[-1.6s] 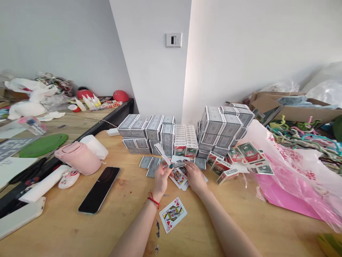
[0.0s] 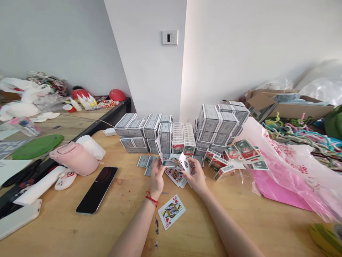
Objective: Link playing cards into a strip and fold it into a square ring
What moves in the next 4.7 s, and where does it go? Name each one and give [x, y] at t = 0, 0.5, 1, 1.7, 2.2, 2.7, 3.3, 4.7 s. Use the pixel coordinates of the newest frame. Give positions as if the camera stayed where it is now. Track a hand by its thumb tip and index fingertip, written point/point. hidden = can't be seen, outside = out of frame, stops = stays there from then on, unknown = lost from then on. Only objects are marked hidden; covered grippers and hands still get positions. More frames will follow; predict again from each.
strip of linked playing cards: [169, 161] [164, 159] [167, 161] [169, 162] [170, 163] [173, 163] [176, 165] [177, 163]
left hand: [164, 164]/[163, 155] [162, 163]/[162, 155] [162, 163]/[161, 155] [163, 163]/[165, 157] [165, 164]/[166, 157] [167, 165]/[167, 157] [168, 166]/[167, 156] [169, 166]/[170, 157]
right hand: [182, 171]/[187, 162] [184, 171]/[185, 161] [183, 174]/[182, 164] [184, 173]/[183, 166] [184, 173]/[183, 166] [184, 174]/[183, 166] [184, 176]/[183, 166] [185, 172]/[182, 171]

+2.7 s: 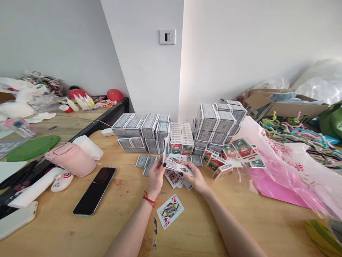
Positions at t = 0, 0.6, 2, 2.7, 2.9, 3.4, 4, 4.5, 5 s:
strip of linked playing cards: [171, 163] [174, 165] [175, 162] [172, 172] [172, 172] [168, 175] stops
left hand: [165, 164]/[165, 156] [166, 165]/[165, 156] [167, 166]/[169, 157] [157, 164]/[162, 157] [157, 164]/[163, 162] [157, 161]/[166, 157] [158, 159]/[166, 161] [160, 160]/[167, 162] [157, 161]/[164, 162]
right hand: [183, 174]/[181, 165] [182, 175]/[182, 166] [184, 172]/[180, 170] [177, 177]/[173, 186] [176, 178]/[172, 188] [172, 179]/[169, 183] [172, 180]/[172, 184] stops

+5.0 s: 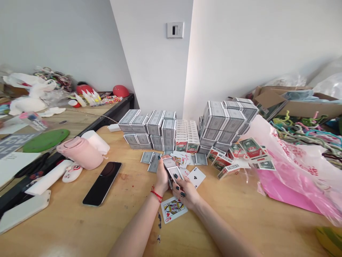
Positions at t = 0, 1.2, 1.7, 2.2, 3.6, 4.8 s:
strip of linked playing cards: [173, 172] [174, 172] [175, 172] [174, 175] [182, 191] [174, 184]
folded gray-backed card: [201, 159] [201, 159] [201, 159] [201, 159] [201, 159] [194, 159]
left hand: [162, 158]/[169, 159] [166, 159]/[174, 160] [168, 160]/[175, 161] [168, 158]/[177, 160] [179, 167]/[178, 158] [175, 164]/[177, 161]
right hand: [176, 177]/[178, 181] [176, 181]/[176, 180] [176, 182]/[176, 180] [192, 171]/[184, 171] [185, 168]/[185, 168] [194, 165]/[197, 155]

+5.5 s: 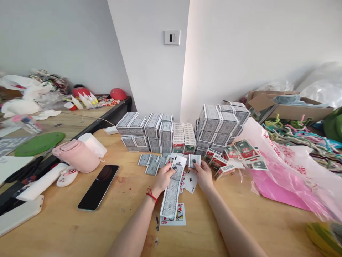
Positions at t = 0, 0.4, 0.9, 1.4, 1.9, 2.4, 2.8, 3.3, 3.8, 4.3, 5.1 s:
strip of linked playing cards: [173, 189] [173, 193] [173, 193] [174, 194] [175, 196] [175, 196] [174, 195] [172, 193] [178, 191] [173, 193] [172, 194]
folded gray-backed card: [194, 161] [193, 160] [193, 160] [193, 160] [191, 163] [188, 165] [187, 167] [183, 163] [183, 162] [187, 167] [187, 169]
two of clubs card: [190, 182] [190, 182] [190, 182] [190, 182] [190, 182] [190, 182] [190, 182] [190, 182] [192, 182] [206, 154] [203, 159]
left hand: [177, 170]/[179, 169] [180, 173]/[182, 174] [182, 174]/[184, 176] [181, 174]/[184, 175] [184, 176]/[188, 174] [182, 175]/[187, 172] [183, 175]/[187, 168] [177, 169]/[178, 166] [178, 169]/[178, 164] [182, 172]/[183, 164] [182, 172]/[185, 165]
right hand: [195, 163]/[196, 161] [194, 163]/[197, 162] [194, 163]/[194, 159] [194, 163]/[194, 159] [192, 164]/[191, 159] [190, 167]/[191, 159] [189, 168]/[190, 161] [194, 161]/[191, 157] [192, 184]/[193, 174] [205, 154]/[206, 154] [201, 161]/[200, 162]

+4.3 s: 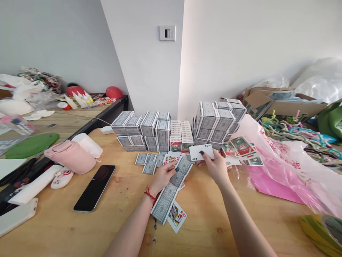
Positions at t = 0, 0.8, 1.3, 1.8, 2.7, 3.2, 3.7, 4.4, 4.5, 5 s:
strip of linked playing cards: [170, 191] [170, 192] [170, 194] [173, 196] [177, 202] [177, 202] [178, 203] [177, 195] [176, 191] [163, 155]
folded gray-backed card: [184, 166] [184, 167] [187, 170] [189, 174] [194, 182] [194, 183] [195, 183] [193, 176] [192, 173] [177, 156]
two of clubs card: [201, 152] [198, 157] [198, 161] [200, 165] [207, 172] [207, 172] [205, 174] [205, 165] [207, 163] [196, 159]
left hand: [179, 170]/[180, 163] [179, 171]/[182, 163] [181, 173]/[184, 167] [184, 177]/[186, 170] [189, 185]/[192, 178] [188, 185]/[192, 180] [190, 186]/[194, 179] [185, 179]/[187, 173] [181, 174]/[183, 170] [161, 167]/[161, 162]
right hand: [202, 152]/[203, 152] [198, 158]/[198, 159] [202, 162]/[200, 164] [204, 165]/[204, 167] [210, 173]/[209, 174] [209, 175]/[208, 175] [211, 173]/[206, 175] [205, 166]/[203, 169] [206, 163]/[206, 166] [193, 163]/[195, 163]

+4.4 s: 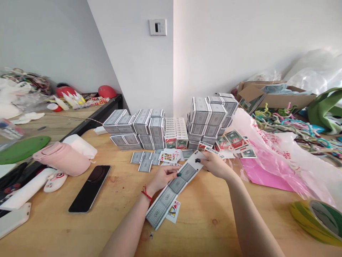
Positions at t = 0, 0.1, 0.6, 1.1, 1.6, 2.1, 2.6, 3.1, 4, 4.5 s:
strip of linked playing cards: [172, 191] [172, 187] [157, 153] [150, 161] [147, 159] [148, 160] [150, 161] [147, 161] [151, 162] [147, 161]
folded gray-backed card: [188, 171] [187, 168] [171, 153] [161, 171] [158, 172] [161, 174] [163, 174] [159, 173] stops
two of clubs card: [197, 160] [198, 158] [188, 154] [172, 184] [169, 182] [170, 182] [171, 184] [168, 181] stops
left hand: [180, 175]/[182, 169] [176, 171]/[178, 166] [156, 164]/[156, 160] [152, 155]/[151, 148] [152, 153]/[150, 149] [154, 154]/[153, 151] [157, 156]/[156, 151] [153, 154]/[151, 152] [157, 156]/[156, 155] [152, 156]/[152, 153]
right hand: [199, 161]/[198, 164] [200, 158]/[201, 161] [187, 159]/[189, 159] [170, 189]/[169, 188] [165, 183]/[167, 183] [167, 184]/[167, 184] [166, 183]/[168, 185] [166, 184]/[168, 184] [168, 185]/[169, 184] [170, 172]/[170, 179]

